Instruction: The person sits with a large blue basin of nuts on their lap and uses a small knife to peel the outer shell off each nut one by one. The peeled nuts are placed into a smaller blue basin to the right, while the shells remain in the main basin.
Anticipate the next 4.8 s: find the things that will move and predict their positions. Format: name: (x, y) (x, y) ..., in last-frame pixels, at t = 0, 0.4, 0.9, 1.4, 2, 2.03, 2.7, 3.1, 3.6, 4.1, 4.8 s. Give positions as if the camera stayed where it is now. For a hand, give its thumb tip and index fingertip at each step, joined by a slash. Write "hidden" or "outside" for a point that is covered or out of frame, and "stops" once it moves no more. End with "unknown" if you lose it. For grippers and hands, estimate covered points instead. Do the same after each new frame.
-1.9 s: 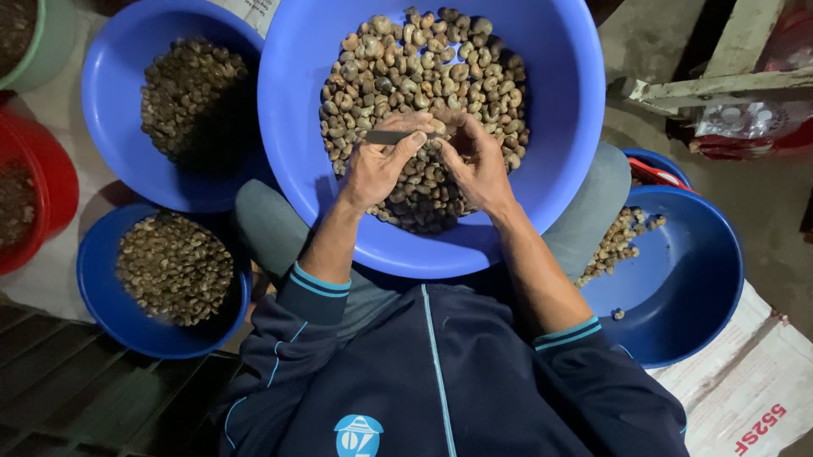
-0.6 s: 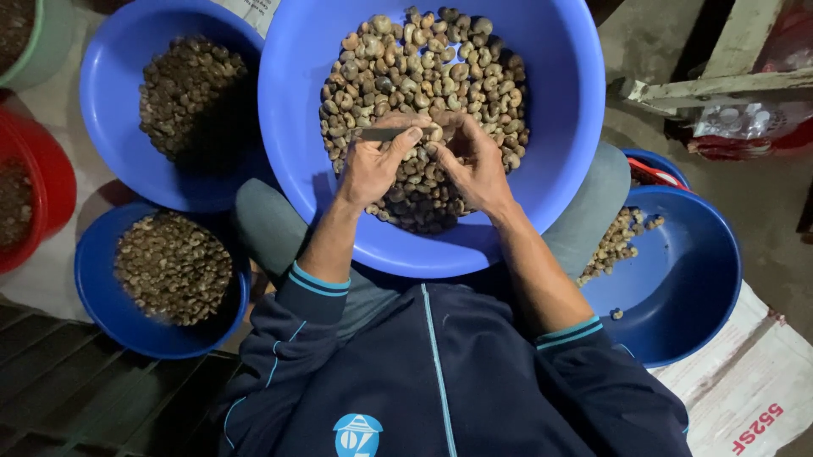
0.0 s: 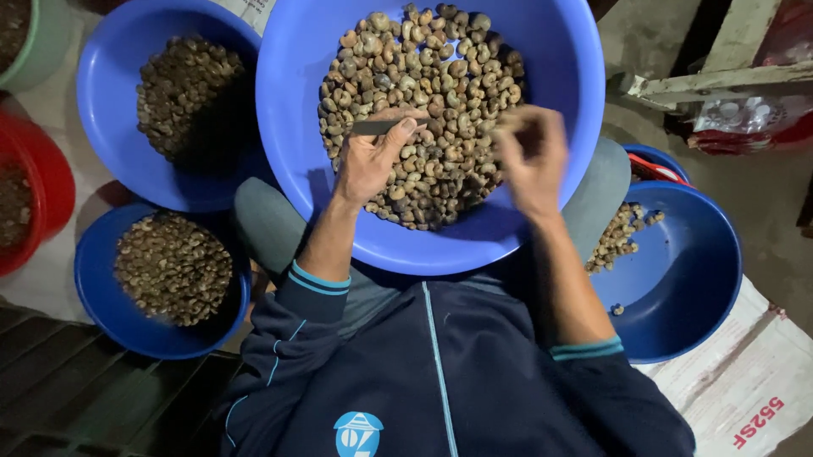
cashew nut: (508, 123) (649, 220) hidden hidden hidden hidden hidden hidden hidden hidden hidden
cashew nut: hidden hidden hidden (443, 83) (435, 114) (435, 118) (434, 132) (434, 131) (434, 131) (431, 132) (437, 128)
left hand: (409, 124)/(421, 118) (402, 119)/(408, 104) (405, 123)/(415, 133) (404, 127)/(409, 113) (401, 118)/(412, 110) (402, 118)/(414, 110) (416, 132)/(430, 122) stops
right hand: (496, 124)/(509, 111) (634, 213)/(646, 213) (652, 175)/(667, 160) (444, 96)/(452, 75) (437, 121)/(442, 101) (436, 126)/(441, 105) (437, 145)/(439, 119) (434, 145)/(438, 121) (437, 142)/(438, 119) (430, 143)/(437, 122) (453, 133)/(437, 113)

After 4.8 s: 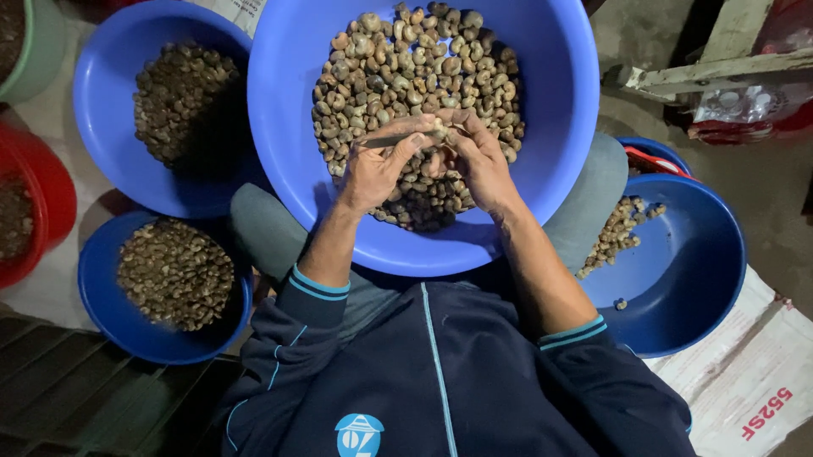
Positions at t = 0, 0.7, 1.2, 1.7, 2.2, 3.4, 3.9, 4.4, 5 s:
small knife: (389, 140) (369, 126) (365, 125) (371, 132) (375, 130) (381, 135) stops
cashew nut: (437, 129) (628, 144) hidden hidden hidden hidden hidden hidden hidden
cashew nut: hidden hidden hidden hidden (457, 98) (427, 135) stops
left hand: (419, 135)/(432, 124) (395, 124)/(402, 108) (392, 124)/(398, 107) (397, 132)/(401, 115) (397, 131)/(400, 111) (404, 133)/(418, 123) (408, 133)/(420, 125) (412, 136)/(425, 129) (411, 133)/(423, 123)
right hand: (453, 134)/(437, 115) (628, 151)/(641, 133) (647, 221)/(665, 209) (472, 98)/(462, 72) (449, 98)/(452, 80) (420, 142)/(427, 115) (422, 141)/(430, 115) stops

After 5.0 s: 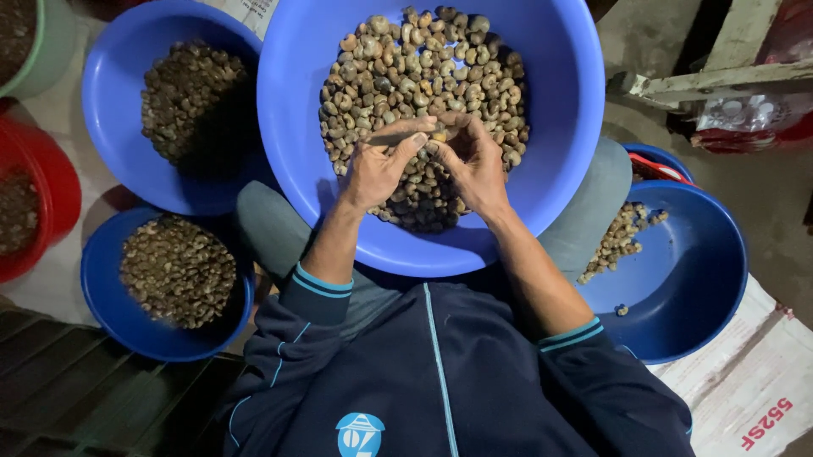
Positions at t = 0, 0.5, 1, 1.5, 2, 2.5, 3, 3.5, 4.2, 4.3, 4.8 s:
small knife: (395, 138) (394, 140) (382, 132) (376, 122) (378, 123) (384, 135) (386, 131) (395, 142) (391, 134) stops
cashew nut: (438, 135) (440, 134) (459, 123) hidden hidden hidden hidden hidden hidden hidden hidden
cashew nut: hidden hidden hidden hidden hidden hidden (447, 122) (436, 139) (434, 137) stops
left hand: (422, 133)/(434, 123) (425, 136)/(437, 124) (410, 127)/(421, 117) (402, 121)/(407, 100) (403, 125)/(413, 108) (406, 132)/(411, 119) (410, 124)/(421, 115) (421, 138)/(434, 125) (411, 138)/(426, 128) stops
right hand: (435, 142)/(444, 119) (442, 139)/(434, 120) (467, 135)/(460, 113) (659, 206)/(663, 205) (657, 159)/(675, 139) (508, 89)/(511, 62) (447, 131)/(452, 111) (428, 143)/(433, 114) (429, 149)/(437, 124) (428, 149)/(436, 124) (434, 146)/(438, 114)

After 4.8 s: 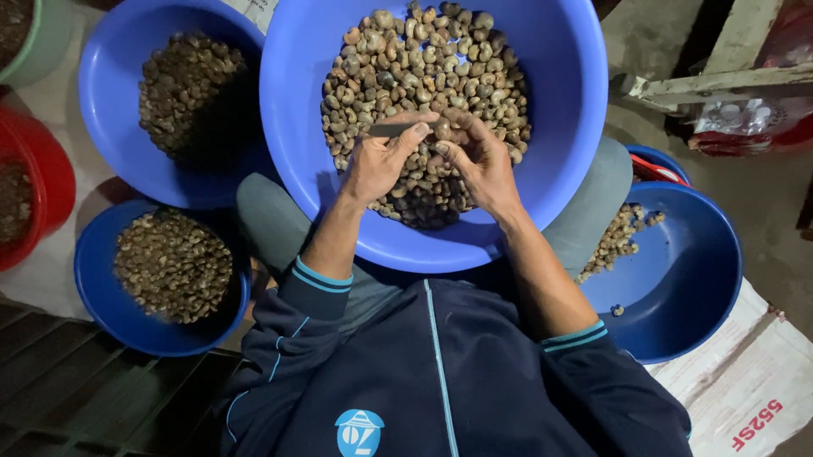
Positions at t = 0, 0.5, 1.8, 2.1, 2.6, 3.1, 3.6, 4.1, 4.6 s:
cashew nut: (443, 131) (448, 130) (445, 136) (444, 136) (449, 138) (568, 126) hidden hidden hidden
cashew nut: hidden hidden hidden hidden hidden hidden hidden (502, 111) (475, 123)
left hand: (418, 132)/(431, 121) (424, 133)/(438, 122) (423, 132)/(438, 124) (425, 133)/(441, 128) (428, 136)/(442, 124) (411, 117)/(423, 110) (407, 114)/(416, 106) (405, 122)/(409, 111) (412, 121)/(423, 111)
right hand: (441, 144)/(445, 112) (443, 144)/(450, 116) (441, 147)/(446, 120) (443, 148)/(447, 123) (442, 147)/(452, 118) (550, 132)/(581, 111) (647, 222)/(673, 219) (505, 132)/(510, 95) (468, 132)/(476, 117)

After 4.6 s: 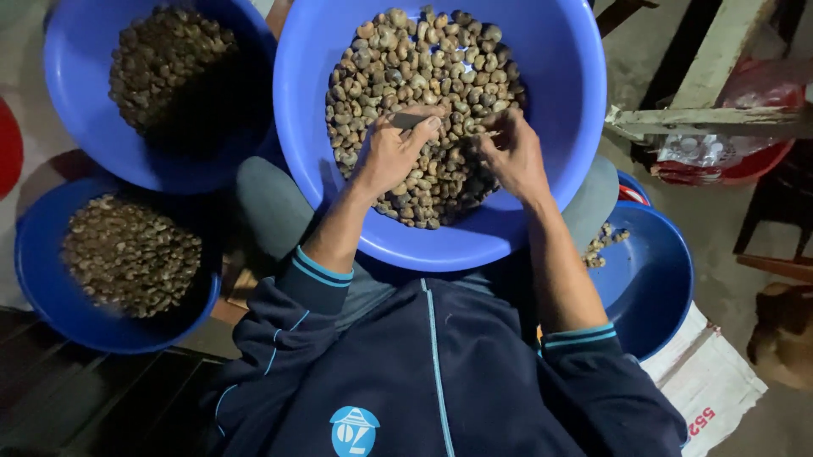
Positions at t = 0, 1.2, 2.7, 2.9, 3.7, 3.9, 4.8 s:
small knife: (410, 121) (417, 127) (412, 123) (401, 127) (403, 203) hidden hidden
cashew nut: (485, 129) (457, 132) (599, 162) (661, 221) hidden hidden hidden
left hand: (433, 120)/(443, 111) (442, 128)/(455, 122) (441, 124)/(445, 121) (445, 125)/(444, 126) (421, 190)/(422, 179) (417, 188)/(416, 176) (414, 183)/(412, 170)
right hand: (479, 138)/(487, 124) (452, 144)/(462, 113) (578, 161)/(612, 145) (653, 223)/(678, 213) (638, 363)/(658, 367) outside (444, 118)/(444, 89)

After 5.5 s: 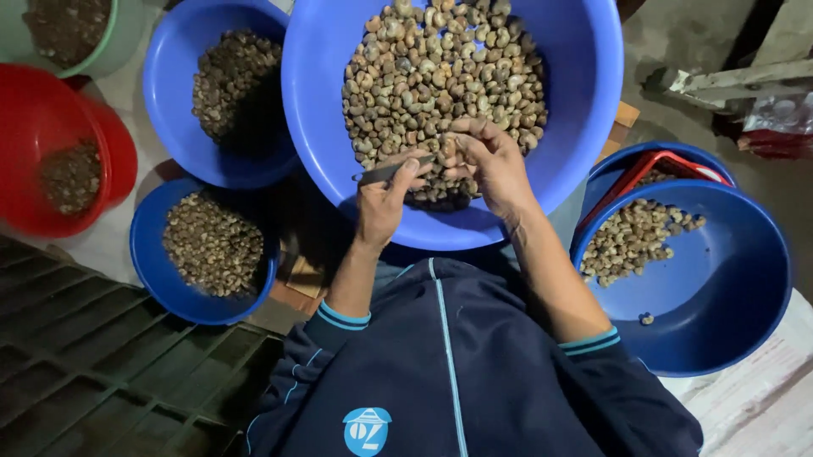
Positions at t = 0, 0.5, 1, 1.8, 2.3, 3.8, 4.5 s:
small knife: (389, 171) (394, 183) (398, 190) (397, 185) stops
cashew nut: (448, 147) (447, 159) (453, 162) (443, 172) stops
left hand: (413, 161)/(424, 151) (418, 171)/(430, 159) (427, 179)/(437, 167) (427, 175)/(434, 166) (430, 179)/(440, 171) (428, 174)/(441, 168) (424, 170)/(437, 164)
right hand: (462, 138)/(456, 129) (453, 163)/(447, 148) (460, 169)/(459, 150) (444, 180)/(447, 151) (446, 178)/(445, 150) (446, 180)/(449, 156) (449, 179)/(454, 160)

